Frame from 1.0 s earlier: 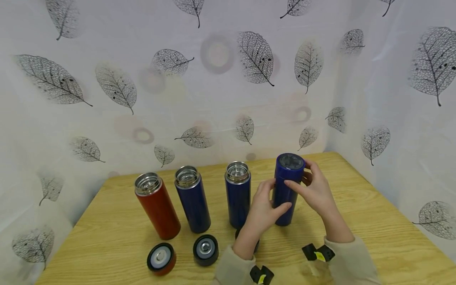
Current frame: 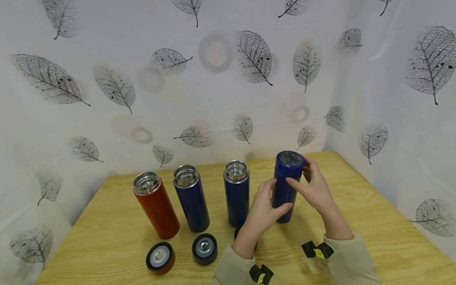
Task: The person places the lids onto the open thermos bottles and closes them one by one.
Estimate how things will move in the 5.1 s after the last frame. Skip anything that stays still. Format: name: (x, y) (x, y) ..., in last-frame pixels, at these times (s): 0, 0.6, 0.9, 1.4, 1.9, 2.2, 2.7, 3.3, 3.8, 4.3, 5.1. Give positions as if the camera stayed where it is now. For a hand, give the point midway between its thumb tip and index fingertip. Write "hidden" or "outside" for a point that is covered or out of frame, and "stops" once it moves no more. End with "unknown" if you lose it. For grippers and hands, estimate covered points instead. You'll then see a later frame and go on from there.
blue thermos lid: (245, 239) (245, 239) (245, 239) (245, 239) (245, 239) (245, 239) (242, 239) (241, 245) (239, 246) (247, 229) (270, 174)
left hand: (284, 191) (270, 185) (252, 191) (232, 194) (227, 192) (226, 192) (225, 193) (226, 194) (225, 194) (223, 187) (231, 177)
right hand: (294, 167) (291, 174) (273, 177) (261, 183) (248, 199) (242, 216) (239, 239) (241, 244) (240, 245) (247, 228) (270, 175)

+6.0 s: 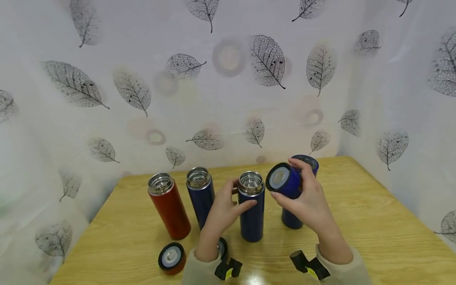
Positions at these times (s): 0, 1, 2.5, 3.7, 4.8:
blue thermos bottle: (252, 207) (258, 227) (258, 231) stops
blue thermos lid: (284, 180) (275, 186) (258, 198) stops
left hand: (249, 189) (258, 206) (256, 204) (257, 206) (260, 206)
right hand: (281, 178) (271, 186) (253, 198) (254, 194) (253, 193)

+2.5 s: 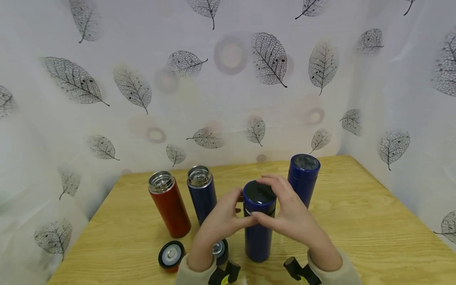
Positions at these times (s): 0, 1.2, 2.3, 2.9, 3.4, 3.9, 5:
right hand: (254, 197) (255, 193) (255, 192) (256, 193) (260, 190) (262, 189) (265, 188)

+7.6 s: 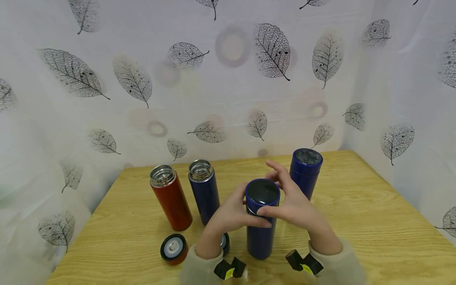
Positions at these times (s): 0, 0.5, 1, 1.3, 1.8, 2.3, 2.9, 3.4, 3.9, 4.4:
blue thermos bottle: (261, 229) (261, 227) (261, 226) (261, 224) (261, 223) (258, 223) (257, 222) (256, 222) (255, 218) (257, 200)
blue thermos lid: (262, 195) (262, 194) (262, 193) (263, 190) (262, 189) (259, 186) (258, 187) (256, 184) (256, 183) (258, 171)
left hand: (267, 204) (260, 199) (264, 201) (263, 201) (264, 196) (263, 194) (261, 193) (259, 194) (257, 192) (249, 191)

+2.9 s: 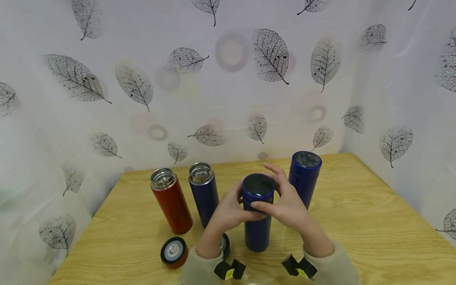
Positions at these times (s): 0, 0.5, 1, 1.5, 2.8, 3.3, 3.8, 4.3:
blue thermos bottle: (257, 224) (255, 224) (255, 221) (256, 203) (249, 194) stops
blue thermos lid: (258, 189) (256, 186) (255, 185) (257, 174) (256, 167) stops
left hand: (261, 196) (259, 196) (257, 194) (249, 193) (231, 190) (199, 186) (191, 183) (193, 183)
right hand: (258, 184) (253, 185) (257, 187) (260, 180) (262, 182) (238, 184) (212, 207) (205, 234)

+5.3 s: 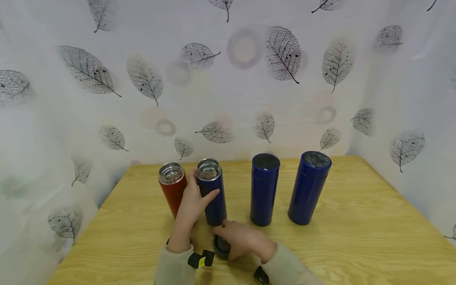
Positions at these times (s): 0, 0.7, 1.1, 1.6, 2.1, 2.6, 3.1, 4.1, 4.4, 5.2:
blue thermos bottle: (212, 192) (221, 201) (238, 213) (256, 224) (266, 228) (266, 235) stops
blue thermos lid: (222, 246) (251, 211) (274, 196) (287, 201) (279, 194) (263, 198) (261, 203) stops
left hand: (206, 179) (218, 188) (236, 201) (255, 213) (263, 213) (263, 207) (262, 207) (264, 206) (267, 209) (260, 209)
right hand: (219, 248) (243, 211) (270, 198) (277, 197) (274, 192) (256, 198) (249, 204) (249, 201) (254, 203) (250, 205)

